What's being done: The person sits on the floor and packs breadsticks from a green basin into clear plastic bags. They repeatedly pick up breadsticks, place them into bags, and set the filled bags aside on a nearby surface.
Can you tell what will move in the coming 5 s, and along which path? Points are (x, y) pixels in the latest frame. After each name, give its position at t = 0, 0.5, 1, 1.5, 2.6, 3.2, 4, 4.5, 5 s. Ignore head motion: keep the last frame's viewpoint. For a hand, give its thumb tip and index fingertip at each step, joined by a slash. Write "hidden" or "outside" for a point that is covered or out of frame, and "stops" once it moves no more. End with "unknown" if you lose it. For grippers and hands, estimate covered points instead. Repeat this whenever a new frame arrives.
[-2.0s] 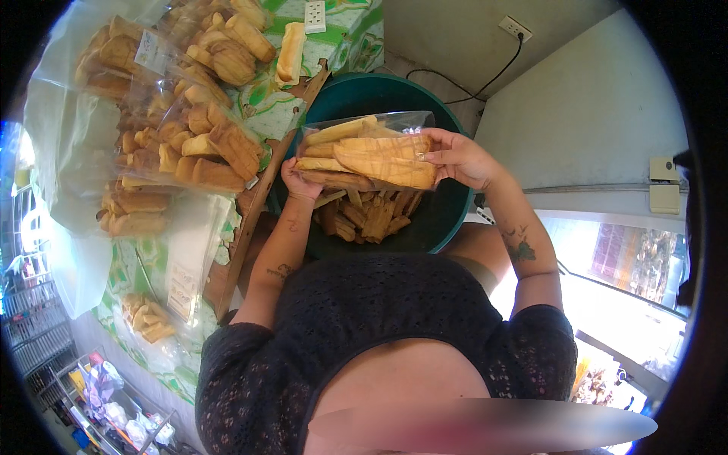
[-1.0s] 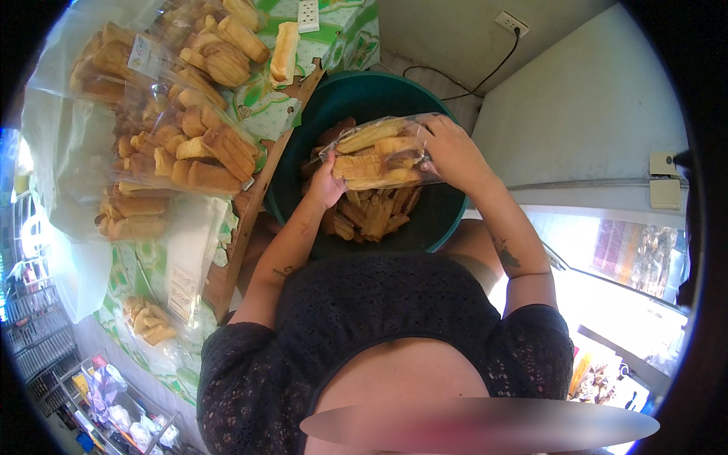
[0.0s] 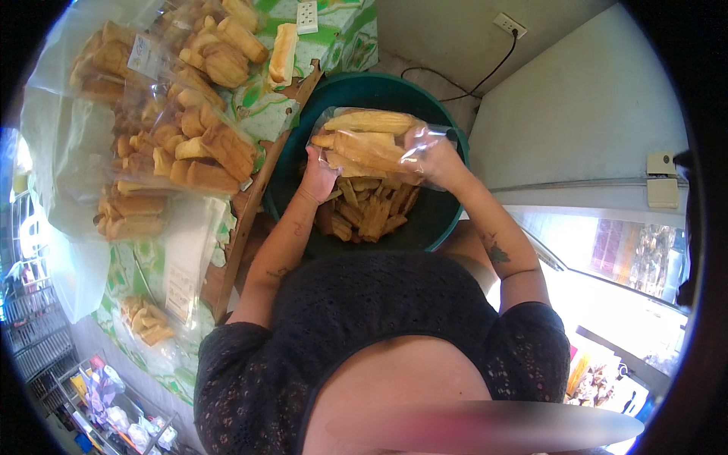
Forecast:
clear plastic bag of breadsticks: (379, 144) (380, 169) (390, 147) (387, 138) (385, 145) (394, 157) (307, 97) (258, 67) (214, 83)
bunch of golden breadsticks: (370, 150) (366, 165) (373, 149) (377, 150) hidden hidden hidden hidden hidden
left hand: (301, 144)/(330, 131) (311, 143)/(348, 155) (324, 149)/(353, 132) (317, 148)/(340, 126) (301, 140)/(328, 124) (345, 187)/(345, 147) (309, 160)/(251, 115) (266, 139)/(235, 112) (270, 171)/(238, 134)
right hand: (403, 165)/(400, 147) (407, 181)/(397, 155) (411, 181)/(422, 156) (417, 151)/(410, 120) (421, 150)/(407, 127) (392, 130)/(380, 123) (312, 160)/(351, 89) (265, 129)/(293, 62) (256, 140)/(256, 84)

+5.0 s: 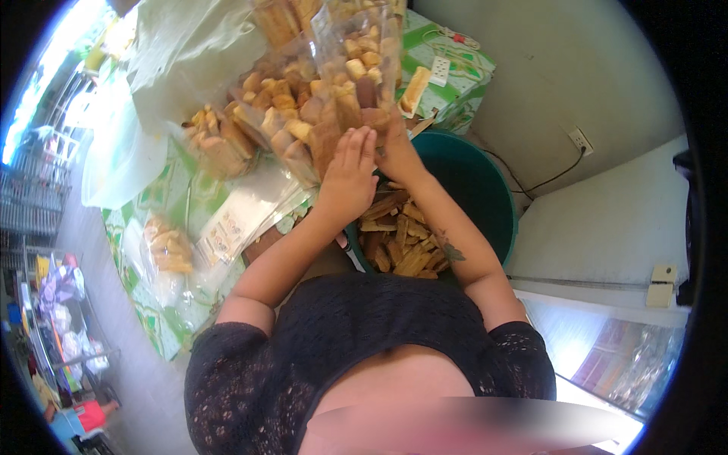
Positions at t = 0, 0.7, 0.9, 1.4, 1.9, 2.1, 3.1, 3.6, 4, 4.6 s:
clear plastic bag of breadsticks: (364, 82) (365, 97) (364, 88) (370, 81) (372, 103) stops
breadstick with a burnt tip: hidden hidden hidden (382, 50) (293, 223) (250, 255) (331, 222) (406, 219) (324, 237) (337, 227)
thin white-handled knife: (188, 206) (188, 206) (188, 206) (188, 206) (188, 206) (184, 213) (226, 184) (266, 205) (264, 235) (195, 220)
empty clear plastic bag with label: hidden hidden hidden (242, 220) (242, 220) (242, 220) (242, 220) (284, 272) (274, 277) (246, 220)
left hand: (375, 175)/(373, 132) (401, 191)/(416, 154) (395, 156)/(404, 125) (396, 153)/(401, 123) (249, 204)/(244, 203) (198, 189)/(191, 188) (223, 192)/(219, 180) (285, 245)/(277, 218) (280, 251)/(271, 237) (257, 200)/(240, 193)
right hand: (367, 146)/(392, 103) (383, 44)/(372, 26) (396, 88)/(396, 76) (401, 42)/(394, 17) (340, 242)/(325, 202) (288, 266)/(257, 230) (358, 223)/(354, 184) (425, 215)/(431, 190) (341, 230)/(336, 203) (364, 214)/(362, 185)

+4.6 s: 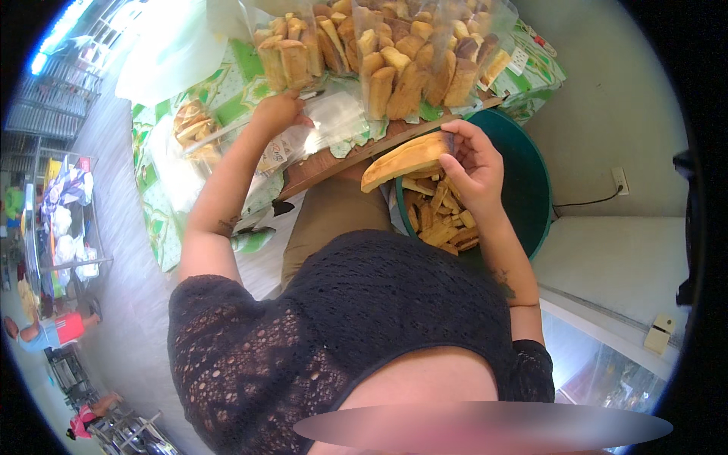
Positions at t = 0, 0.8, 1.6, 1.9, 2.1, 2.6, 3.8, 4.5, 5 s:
breadstick with a burnt tip: (407, 159) (544, 208) (500, 172) (490, 171) (487, 170) (486, 174) (470, 189) (569, 82) (497, 26)
thin white-handled knife: (241, 124) (573, 192) (569, 202) (533, 226) (526, 230) (522, 226) (527, 159) (491, 128) (503, 130)
left hand: (311, 121)/(295, 110) (532, 220)/(549, 200) (500, 180)/(507, 166) (487, 177)/(487, 165) (484, 175)/(483, 164) (484, 179)/(481, 170) (479, 203)/(494, 188) (485, 158)/(493, 146) (477, 162)/(489, 147)
right hand: (439, 154)/(444, 127) (562, 219)/(571, 202) (552, 189)/(548, 176) (516, 198)/(518, 190) (505, 202)/(507, 193) (499, 196)/(501, 190) (507, 158)/(514, 141) (609, 103)/(608, 82) (509, 2)/outside

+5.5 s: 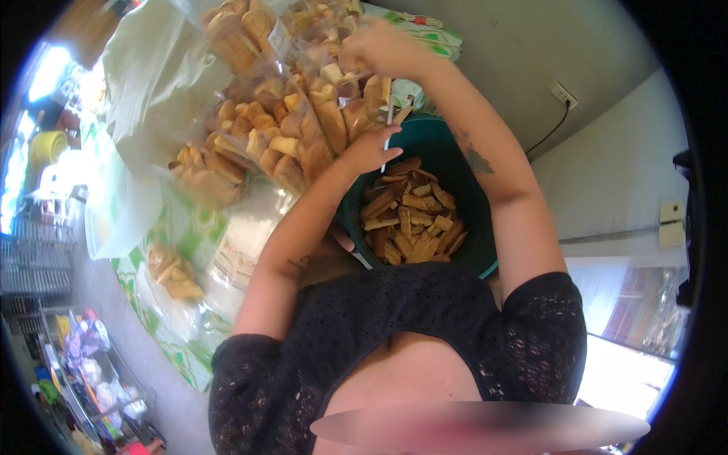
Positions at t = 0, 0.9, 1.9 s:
thin white-handled knife: (388, 131) (189, 229) hidden
empty clear plastic bag with label: (248, 239) (253, 246) (378, 191)
left hand: (400, 151)/(401, 130) (212, 238)/(206, 230) (353, 240)/(347, 203)
right hand: (363, 62)/(355, 58) (289, 264)/(272, 255) (387, 199)/(375, 176)

